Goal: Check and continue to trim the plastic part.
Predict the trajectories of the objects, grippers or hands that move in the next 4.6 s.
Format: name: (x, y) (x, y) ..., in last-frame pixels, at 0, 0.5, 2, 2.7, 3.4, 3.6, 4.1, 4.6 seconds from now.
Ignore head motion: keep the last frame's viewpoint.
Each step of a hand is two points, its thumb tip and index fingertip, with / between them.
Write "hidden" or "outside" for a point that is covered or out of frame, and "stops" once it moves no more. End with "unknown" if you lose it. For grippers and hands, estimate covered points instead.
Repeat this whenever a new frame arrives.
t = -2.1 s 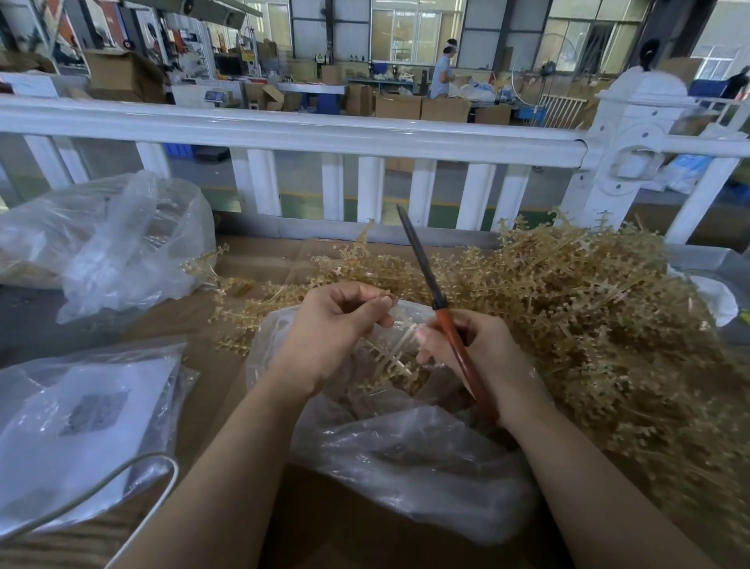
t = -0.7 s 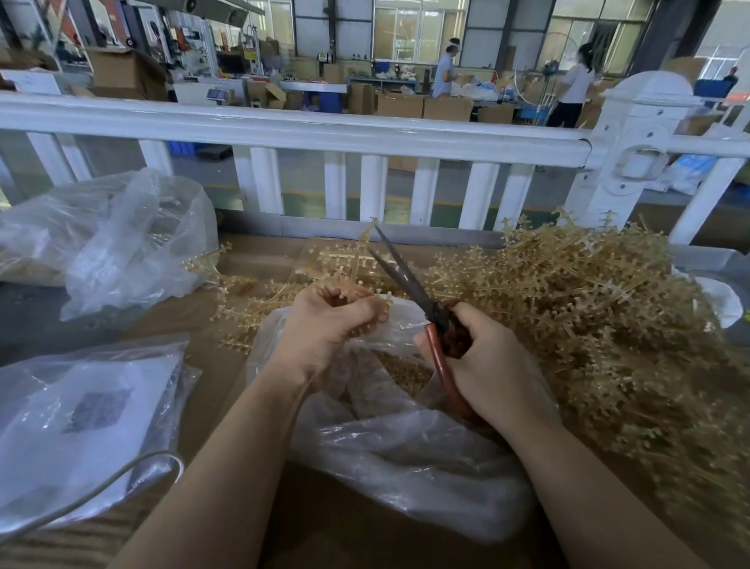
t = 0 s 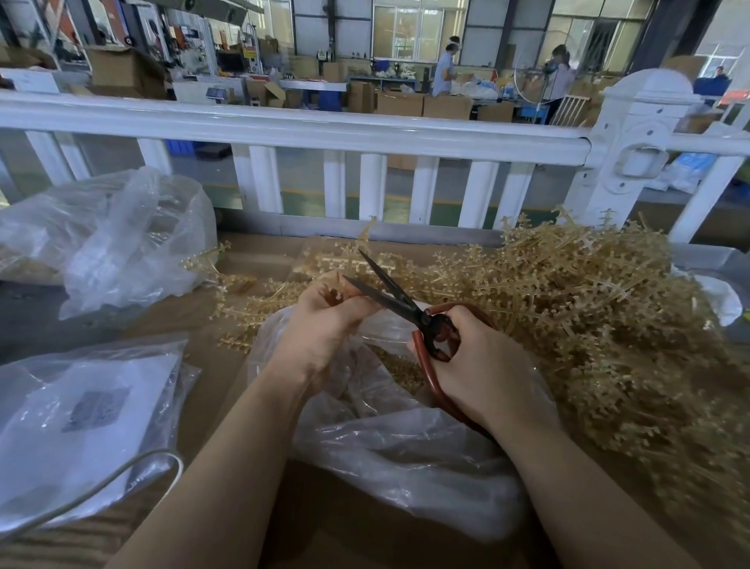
left hand: (381, 307)/(376, 300) (382, 307)/(372, 301) (381, 317)/(385, 303) (379, 317)/(378, 299) (378, 318)/(372, 299) (378, 317)/(371, 299) (373, 319)/(372, 299) (377, 328)/(365, 294)
right hand: (409, 336)/(434, 332) (411, 337)/(437, 334) (409, 349)/(419, 323) (412, 343)/(426, 332) (406, 351)/(423, 327) (406, 349)/(422, 324) (409, 350)/(432, 337) (409, 349)/(430, 332)

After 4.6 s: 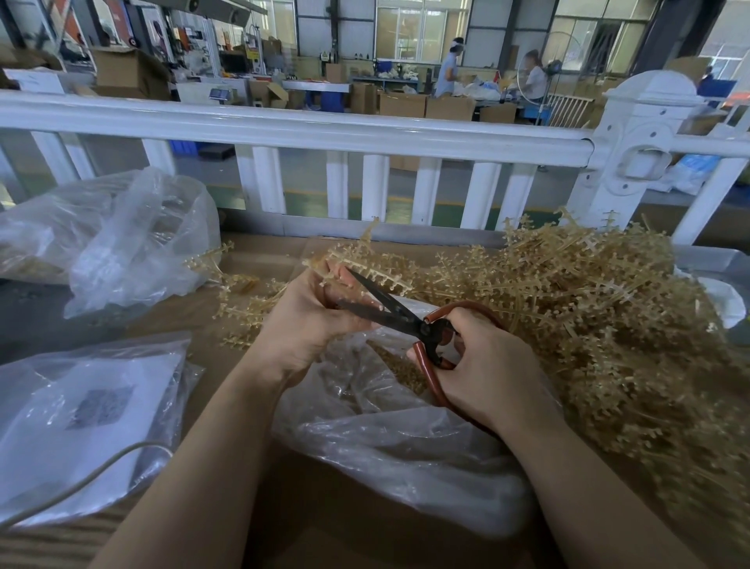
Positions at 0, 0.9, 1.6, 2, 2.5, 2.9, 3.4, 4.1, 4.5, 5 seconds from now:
red-handled scissors: (423, 332) (423, 334) (437, 322) (433, 321) stops
golden plastic sprig: (355, 278) (358, 280) (368, 281) (367, 284) (359, 286) (361, 290) (360, 291) (364, 288) (364, 288) (370, 288)
left hand: (379, 327)/(367, 294) (383, 328)/(361, 291) (391, 300)/(386, 307) (383, 306)/(386, 308) (369, 303)/(384, 297) (367, 316)/(358, 283) (367, 306)/(353, 268) (370, 305)/(353, 268) (371, 306)/(352, 269) (373, 302)/(364, 291)
right hand: (410, 349)/(432, 332) (415, 348)/(434, 342) (426, 336)/(436, 328) (421, 337)/(441, 335) (421, 336)/(445, 336) (418, 338)/(446, 336) (416, 339)/(445, 339) (421, 333)/(459, 346) (423, 335)/(451, 347) (423, 337)/(453, 350)

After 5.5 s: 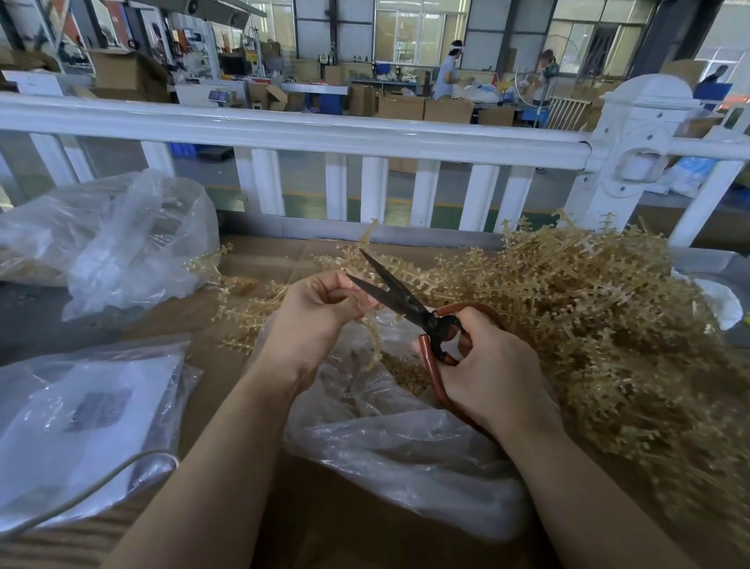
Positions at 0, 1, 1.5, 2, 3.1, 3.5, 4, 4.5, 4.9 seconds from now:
golden plastic sprig: (368, 292) (375, 301) (380, 306) (383, 304) (387, 302) (389, 302) (388, 300) (373, 294) (378, 297)
left hand: (376, 302)/(377, 294) (373, 304)/(389, 307) (386, 298)/(391, 309) (387, 301)/(389, 309) (384, 307)/(391, 305) (385, 303)/(387, 310) (386, 306)/(388, 297) (370, 294)/(374, 290) (378, 303)/(385, 302)
right hand: (419, 341)/(443, 337) (414, 340)/(449, 343) (418, 336)/(461, 350) (421, 339)/(458, 358) (419, 337)/(455, 347) (425, 337)/(461, 352) (423, 338)/(455, 354) (421, 339)/(447, 344) (417, 337)/(453, 349)

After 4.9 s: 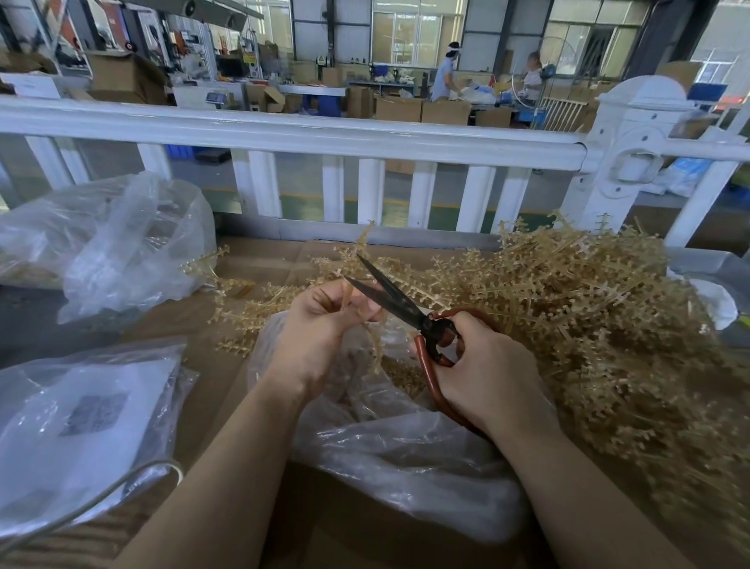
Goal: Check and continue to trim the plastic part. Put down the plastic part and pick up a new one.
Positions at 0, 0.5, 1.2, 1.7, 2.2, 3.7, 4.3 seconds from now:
red-handled scissors: (427, 325) (426, 328) (426, 328) (426, 326) (440, 318) (492, 294) (484, 298)
left hand: (375, 305)/(382, 304) (373, 308)/(377, 309) (381, 304)/(379, 314) (378, 304)/(378, 311) (364, 297)/(370, 290) (410, 313)/(419, 337) (413, 337)/(415, 346)
right hand: (415, 339)/(451, 351) (419, 343)/(460, 358) (418, 341)/(454, 359) (416, 341)/(455, 359) (431, 329)/(446, 351) (452, 310)/(453, 323) (446, 310)/(444, 319)

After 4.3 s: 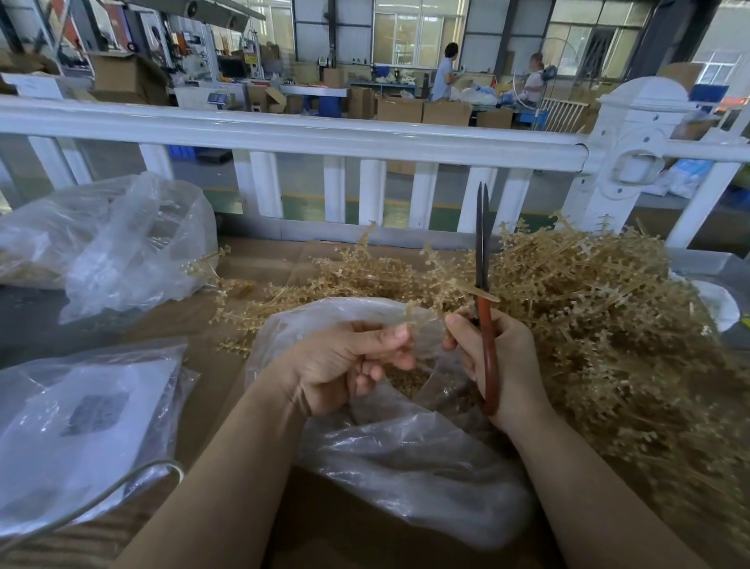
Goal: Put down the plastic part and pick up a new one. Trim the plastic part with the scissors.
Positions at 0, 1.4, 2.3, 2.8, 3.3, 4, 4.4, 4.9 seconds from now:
red-handled scissors: (483, 299) (431, 318) (470, 294) (488, 287) (484, 285) (434, 315) (424, 321) (423, 323)
golden plastic sprig: (437, 298) (356, 253) (396, 308) (416, 315) (396, 262) (342, 262) (346, 261) (356, 267)
left hand: (412, 338)/(414, 347) (372, 289)/(367, 289) (361, 295)/(361, 303) (390, 325)/(387, 319) (389, 286)/(407, 293) (357, 282)/(364, 279) (366, 287)/(373, 284) (375, 294)/(382, 294)
right hand: (445, 311)/(443, 320) (406, 345)/(435, 341) (432, 312)/(435, 329) (427, 323)/(457, 320) (442, 305)/(457, 314) (407, 339)/(439, 337) (399, 349)/(434, 342) (397, 348)/(432, 342)

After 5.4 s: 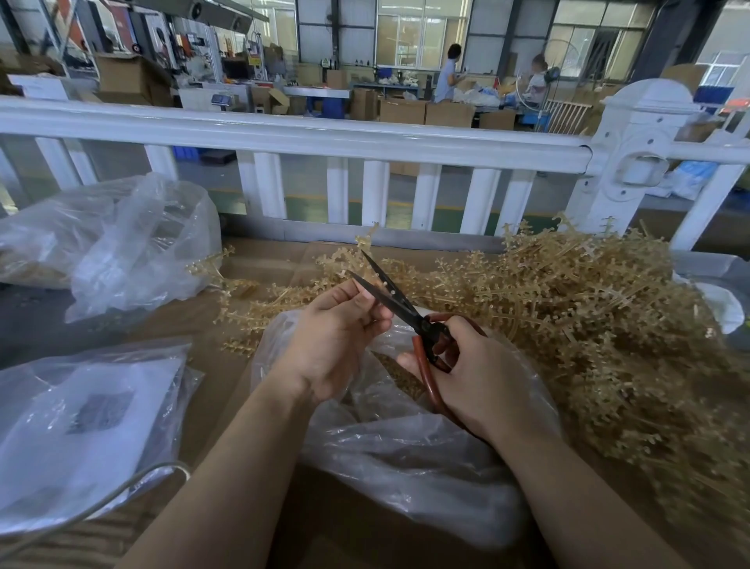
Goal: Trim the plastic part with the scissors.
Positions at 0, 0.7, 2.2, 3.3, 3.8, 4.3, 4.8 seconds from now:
right hand: (400, 352)/(425, 331) (399, 355)/(422, 328) (406, 349)/(437, 344) (408, 349)/(442, 348) (406, 340)/(448, 342) stops

